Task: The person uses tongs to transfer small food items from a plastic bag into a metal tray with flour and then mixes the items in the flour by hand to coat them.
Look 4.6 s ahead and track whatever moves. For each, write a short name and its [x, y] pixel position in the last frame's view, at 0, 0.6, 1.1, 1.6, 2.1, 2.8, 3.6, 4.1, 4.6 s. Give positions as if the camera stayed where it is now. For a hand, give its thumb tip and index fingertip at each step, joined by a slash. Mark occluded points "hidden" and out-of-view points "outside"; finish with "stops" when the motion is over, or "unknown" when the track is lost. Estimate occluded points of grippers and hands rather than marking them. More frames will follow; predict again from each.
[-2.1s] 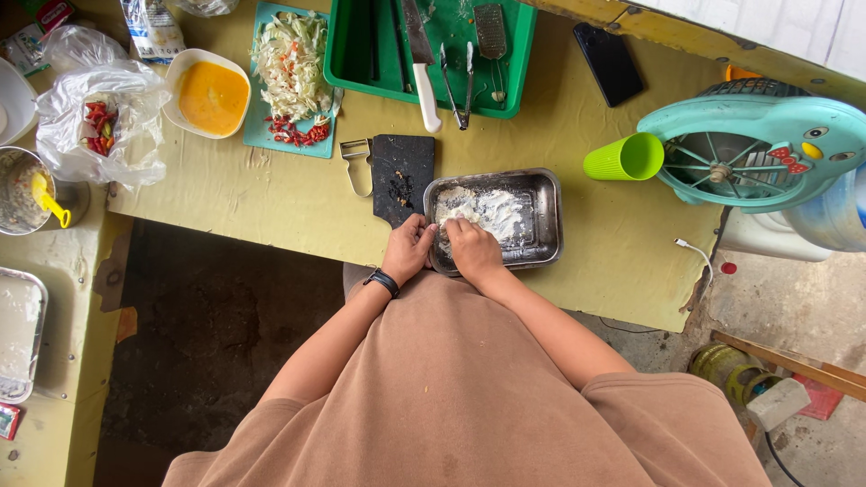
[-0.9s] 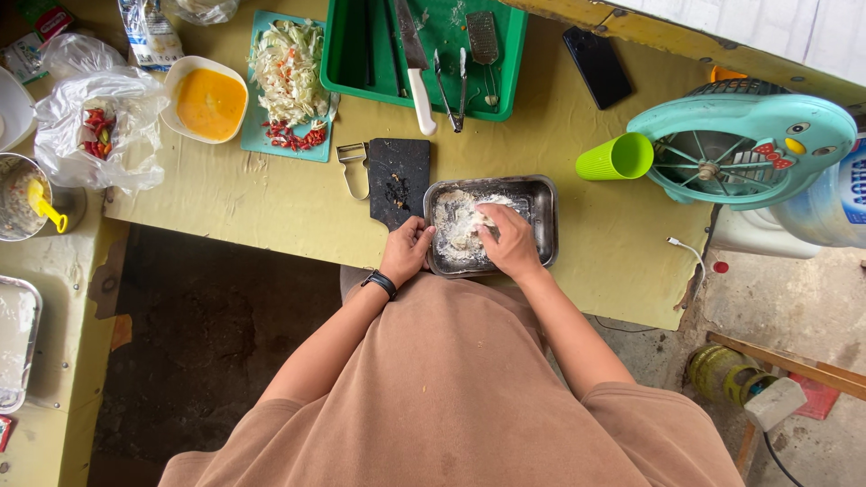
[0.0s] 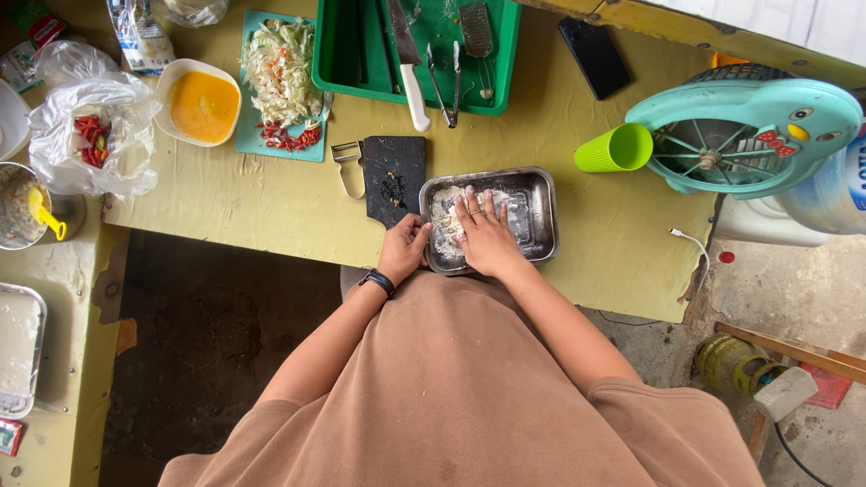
right hand: [459, 236]/[460, 199] [463, 229]/[484, 184] [453, 246]/[459, 208] [460, 255]/[454, 207] [470, 242]/[480, 211] [463, 233]/[454, 223] [453, 226]/[453, 185] [451, 237]/[447, 206] [463, 236]/[452, 229]

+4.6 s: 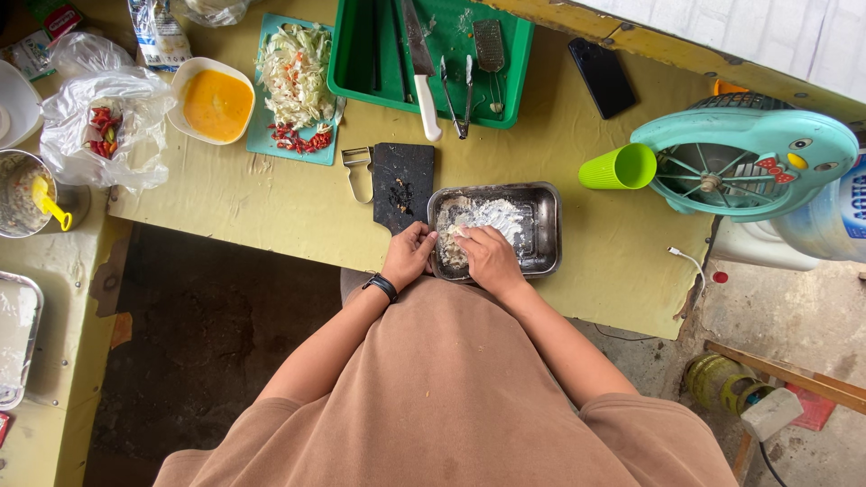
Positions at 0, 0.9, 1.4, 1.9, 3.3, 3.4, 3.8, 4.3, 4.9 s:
large flour-coated food piece: [456, 243] [459, 236] [456, 237] [457, 237] [489, 238] [484, 230] [475, 240] [465, 237] [468, 240]
right hand: [468, 247]/[457, 239] [491, 233]/[488, 212] [473, 256]/[474, 248] [470, 255]/[480, 217] [494, 241]/[490, 226] [486, 239]/[492, 213] [483, 262]/[476, 226] [478, 243]/[472, 242] [485, 257]/[481, 232]

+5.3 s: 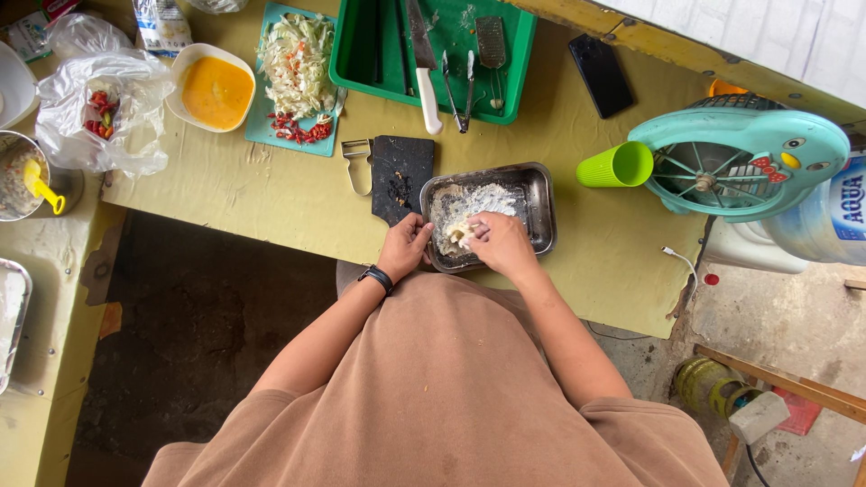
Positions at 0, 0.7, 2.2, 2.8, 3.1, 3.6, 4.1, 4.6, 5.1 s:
large flour-coated food piece: [461, 233] [455, 239] [457, 234] [457, 210] [453, 208] [459, 207] [454, 203] [449, 215] [442, 240]
right hand: [469, 242]/[469, 223] [455, 249]/[451, 236] [458, 241]/[455, 226] [465, 225]/[456, 205] [466, 217]/[453, 204] [459, 222]/[467, 194] [469, 215]/[457, 197] [453, 226]/[460, 201] [454, 241]/[437, 219]

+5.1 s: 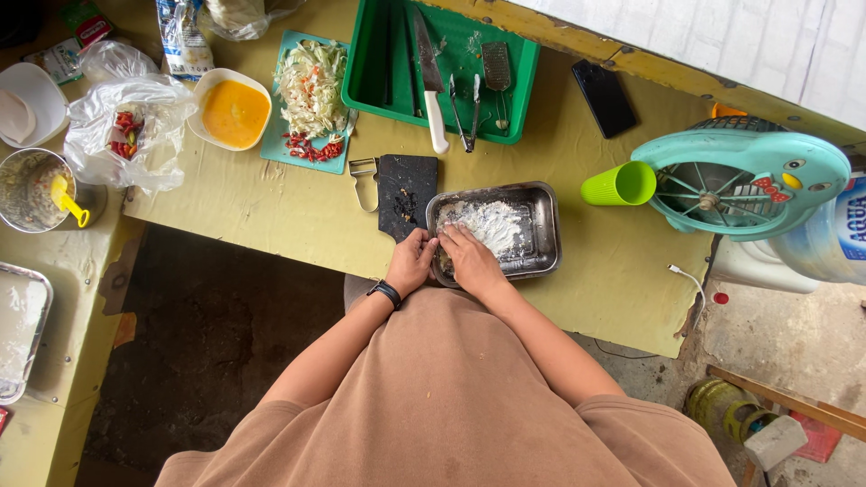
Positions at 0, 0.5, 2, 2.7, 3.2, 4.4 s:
large flour-coated food piece: [447, 253] [456, 241] [477, 231] [485, 221] [497, 220] [508, 221]
right hand: [458, 254]/[442, 233] [457, 246]/[448, 225] [490, 248]/[488, 221] [484, 216]/[482, 207] [503, 202]/[511, 214] [453, 247]/[447, 224]

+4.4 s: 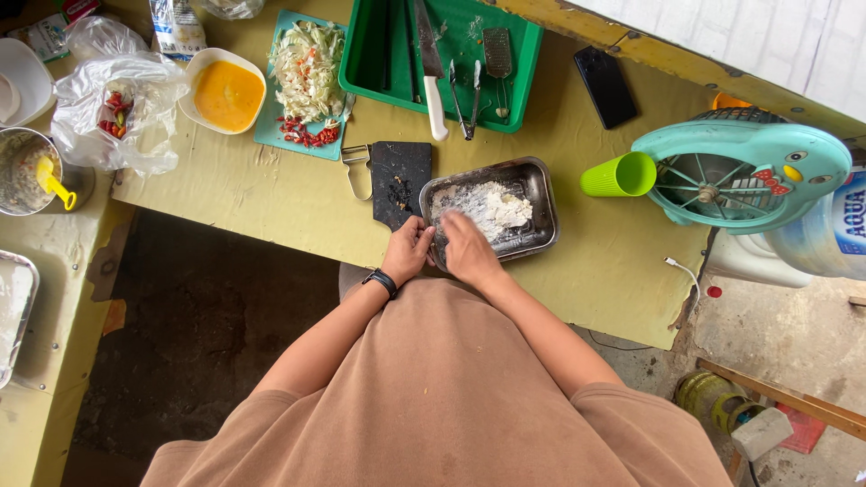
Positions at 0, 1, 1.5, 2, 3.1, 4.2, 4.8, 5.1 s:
right hand: [451, 238]/[446, 215] [456, 246]/[446, 234] [462, 247]/[451, 238] [470, 254]/[459, 241] [475, 241]/[472, 221] [454, 256]/[440, 250] [451, 252]/[446, 256] [459, 238]/[452, 229]

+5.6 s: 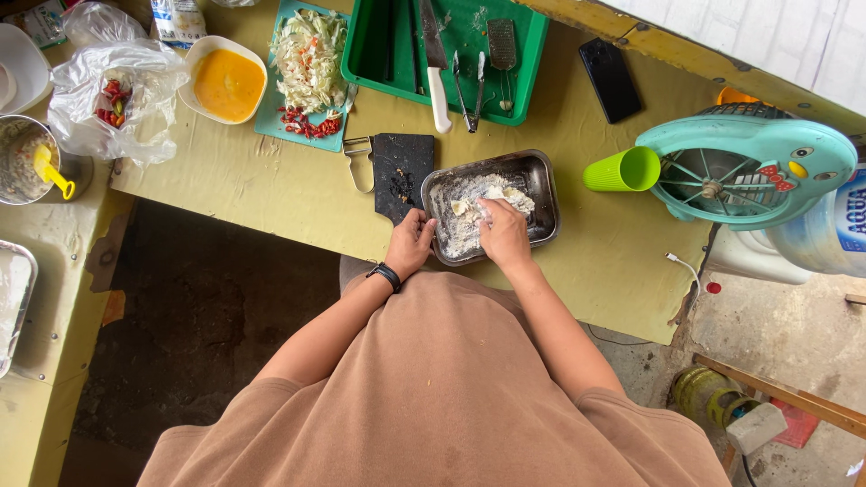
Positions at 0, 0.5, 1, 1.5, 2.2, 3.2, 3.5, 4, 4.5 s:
right hand: [479, 223]/[477, 200] [481, 218]/[461, 208] [465, 218]/[463, 201] [466, 215]/[471, 211] [468, 219]/[463, 200] [455, 216]/[452, 218] [472, 217]/[463, 197] [462, 223]/[450, 221] [465, 225]/[454, 224]

